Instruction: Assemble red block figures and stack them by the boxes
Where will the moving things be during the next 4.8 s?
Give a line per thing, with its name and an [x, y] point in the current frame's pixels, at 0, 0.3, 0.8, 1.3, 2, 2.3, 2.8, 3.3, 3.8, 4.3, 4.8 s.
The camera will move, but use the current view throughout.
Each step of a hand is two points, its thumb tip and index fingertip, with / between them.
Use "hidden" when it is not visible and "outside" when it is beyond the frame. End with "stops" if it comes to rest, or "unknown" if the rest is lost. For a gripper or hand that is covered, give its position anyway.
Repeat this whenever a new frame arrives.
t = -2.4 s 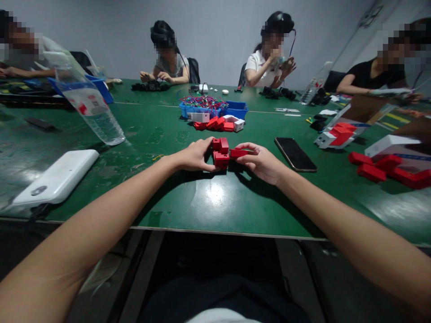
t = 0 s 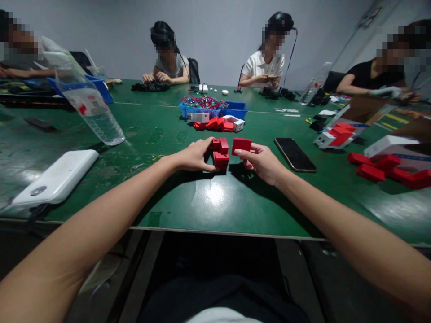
right hand: [236, 152]/[234, 147] [236, 159]/[233, 146] [235, 157]/[237, 150] [242, 136]/[237, 145] [232, 160]/[239, 143] [234, 160]/[237, 144] [232, 158]/[236, 143] [250, 141]/[236, 142] [239, 156]/[239, 143] [243, 161]/[244, 150] [242, 151]/[239, 143]

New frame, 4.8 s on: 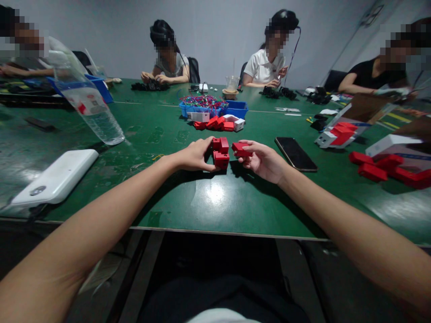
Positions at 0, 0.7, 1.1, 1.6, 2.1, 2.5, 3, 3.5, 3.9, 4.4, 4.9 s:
right hand: [242, 150]/[240, 142] [238, 147]/[237, 147] [243, 135]/[238, 146] [239, 143]/[241, 148] [241, 158]/[244, 146] [247, 151]/[245, 142] [246, 139]/[244, 142] [235, 161]/[233, 149] [236, 155]/[230, 142] [235, 161]/[231, 159] [241, 158]/[241, 157]

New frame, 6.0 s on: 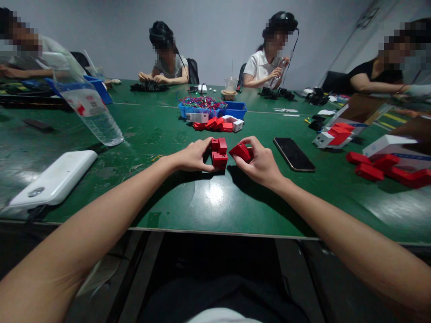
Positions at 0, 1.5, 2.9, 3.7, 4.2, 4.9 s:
red block figure: [219, 154] [220, 151] [223, 153] [231, 156] stops
small red block piece: [240, 153] [232, 156] [225, 154] hidden hidden hidden
left hand: [215, 170]/[216, 147] [214, 168]/[230, 133] [219, 172]/[223, 134] [235, 149]/[233, 143] [235, 150]/[228, 143] [235, 149]/[228, 146]
right hand: [236, 159]/[240, 148] [229, 167]/[228, 146] [226, 173]/[228, 135] [229, 158]/[229, 139] stops

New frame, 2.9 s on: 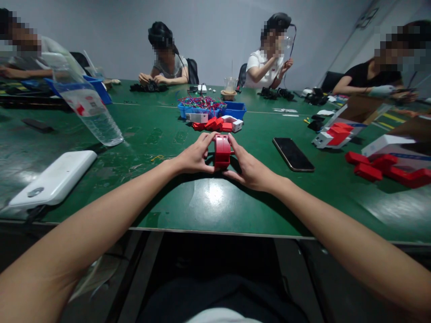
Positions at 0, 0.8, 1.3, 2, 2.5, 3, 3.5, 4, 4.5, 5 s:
red block figure: [222, 153] [229, 156] stops
left hand: [218, 171]/[222, 134] [234, 149]/[232, 143] [233, 150]/[227, 143] [233, 149]/[227, 146] [238, 152]/[228, 150] [236, 154]/[227, 150] [236, 154]/[226, 151] [235, 154]/[226, 151] [236, 153]/[227, 151] [231, 144]/[226, 152]
right hand: [225, 173]/[227, 135] [228, 158]/[227, 139] [227, 160]/[228, 140] [228, 158]/[226, 141] [227, 163]/[227, 140] [225, 166]/[227, 143] [224, 166]/[227, 145] [224, 166]/[227, 144] [225, 165]/[227, 144] [221, 181]/[226, 138]

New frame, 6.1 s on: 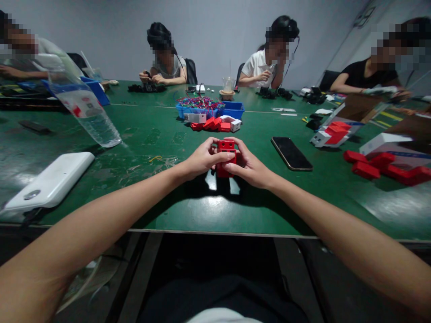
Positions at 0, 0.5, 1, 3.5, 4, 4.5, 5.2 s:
red block figure: [226, 158] [225, 158] [227, 159] [347, 145] stops
long red block figure: [400, 170] [400, 170] [400, 170] hidden [404, 161] [343, 157] [222, 150]
left hand: [235, 155]/[225, 147] [233, 149]/[224, 149] [232, 163]/[230, 144] [220, 169]/[219, 157] [220, 169]/[219, 157] [220, 168]/[219, 157] [224, 154]/[220, 153]
right hand: [224, 167]/[224, 140] [218, 181]/[225, 139] [225, 176]/[221, 150] unknown

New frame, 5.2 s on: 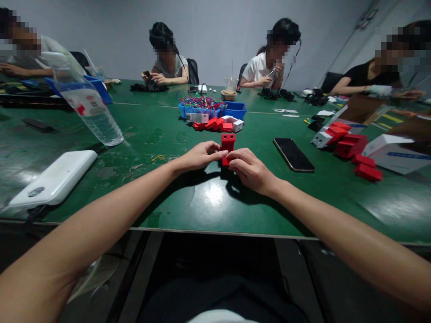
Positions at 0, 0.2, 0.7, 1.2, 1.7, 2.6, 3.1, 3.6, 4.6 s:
long red block figure: [228, 150] [227, 153] [229, 157] [231, 158] [231, 158] [232, 157] [237, 158] [234, 160] [233, 153]
left hand: [229, 154]/[223, 153] [228, 156]/[222, 153] [228, 160]/[225, 152] [230, 158]/[227, 162] [230, 158]/[228, 162] [230, 156]/[227, 163] [231, 166]/[230, 150] [232, 167]/[230, 154] [232, 163]/[225, 145]
right hand: [231, 168]/[225, 172] [230, 172]/[225, 171] [233, 158]/[233, 158] [230, 156]/[233, 163] [229, 155]/[235, 163] [231, 155]/[234, 162] [237, 152]/[239, 161] [242, 144]/[236, 158] [240, 146]/[236, 148]

